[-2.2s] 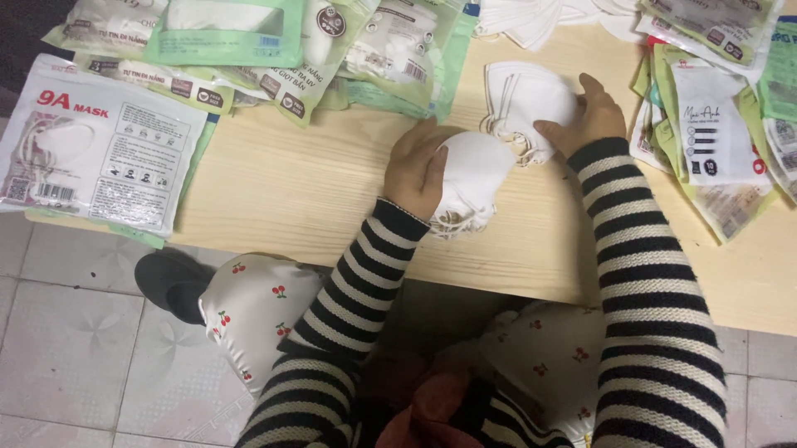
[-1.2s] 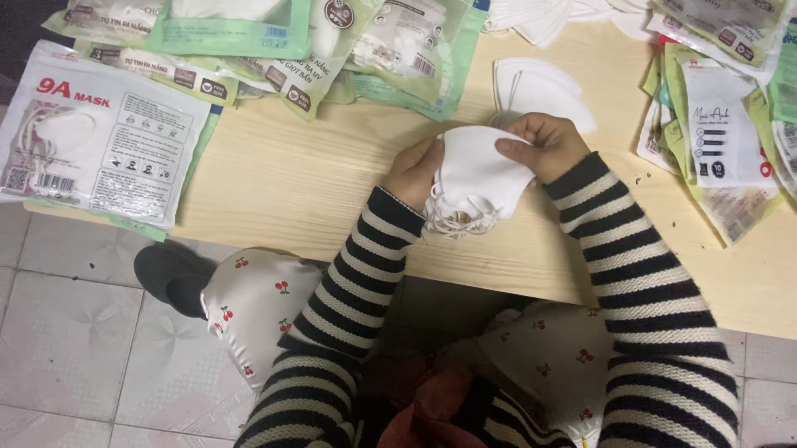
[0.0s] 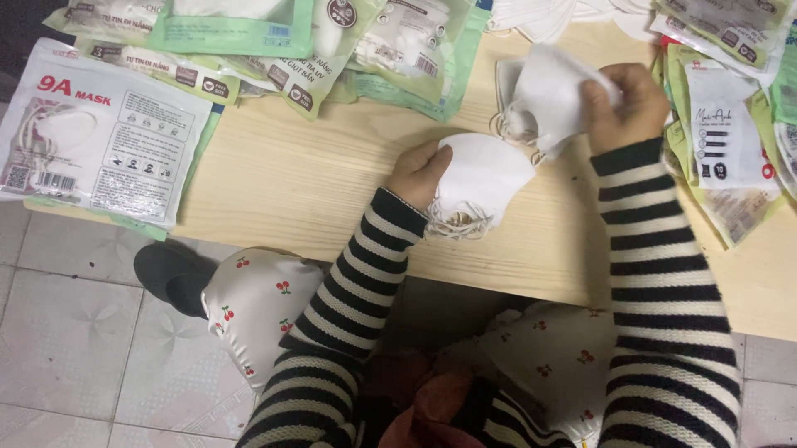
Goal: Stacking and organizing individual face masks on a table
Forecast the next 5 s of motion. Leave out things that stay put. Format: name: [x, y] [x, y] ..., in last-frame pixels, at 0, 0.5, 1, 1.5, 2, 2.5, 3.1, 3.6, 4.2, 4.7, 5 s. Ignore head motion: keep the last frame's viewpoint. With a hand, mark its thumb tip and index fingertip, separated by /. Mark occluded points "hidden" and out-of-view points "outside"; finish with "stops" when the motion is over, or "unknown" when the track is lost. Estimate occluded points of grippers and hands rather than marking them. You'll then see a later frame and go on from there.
white folded face mask: [558, 97] [491, 165] [486, 174] [486, 175] [485, 176] hidden hidden hidden hidden hidden hidden
white folded face mask: hidden [541, 99] [541, 99] [545, 105] [562, 95] [491, 167] [485, 176] [485, 180] [483, 180] hidden hidden
white folded face mask: hidden hidden hidden hidden hidden [542, 90] [532, 93] [532, 91] [552, 112] [489, 178] [488, 183]
white folded face mask: hidden hidden hidden hidden hidden hidden hidden hidden hidden [541, 86] [524, 87]
left hand: [447, 148]/[460, 160] [444, 136]/[459, 137] [447, 148]/[456, 153] [449, 148]/[464, 145] [447, 148]/[462, 155] [445, 137]/[459, 143] [449, 147]/[462, 138] [447, 148]/[460, 139] [450, 164]/[462, 131] [463, 151]/[464, 149] [461, 155]/[465, 161]
right hand: [592, 81]/[598, 86] [508, 145]/[516, 141] [544, 106]/[549, 104] [546, 124]/[594, 77] [590, 81]/[597, 82] [493, 140]/[504, 140] [541, 97]/[576, 63] [537, 99]/[569, 63] [575, 101]/[583, 100] [521, 124]/[526, 125] [526, 85]/[563, 56]

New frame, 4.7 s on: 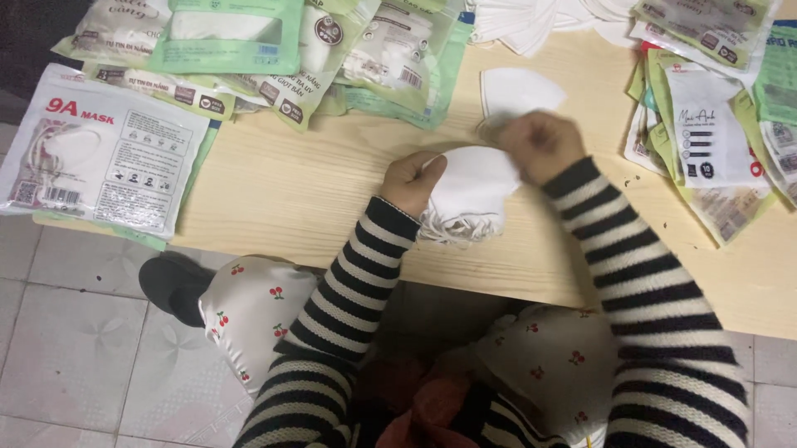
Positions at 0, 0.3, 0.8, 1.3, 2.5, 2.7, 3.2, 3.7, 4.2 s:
white folded face mask: [521, 93] [508, 94] [513, 89] [503, 163] [476, 180] [472, 185] [491, 158] [464, 190] [404, 136]
left hand: [448, 158]/[450, 155] [446, 161]/[452, 167] [441, 163]/[426, 183] [440, 158]/[442, 168] [437, 148]/[444, 149] [445, 156]/[453, 159] [438, 151]/[440, 156] [439, 155]/[440, 149] [347, 131]/[364, 124]
right hand: [503, 130]/[508, 131] [509, 93]/[544, 64] [521, 90]/[535, 87] [511, 152]/[521, 121] [517, 143]/[525, 136] [479, 169]/[491, 150] [541, 125]/[541, 127] [486, 151]/[487, 150] [441, 190]/[457, 150]

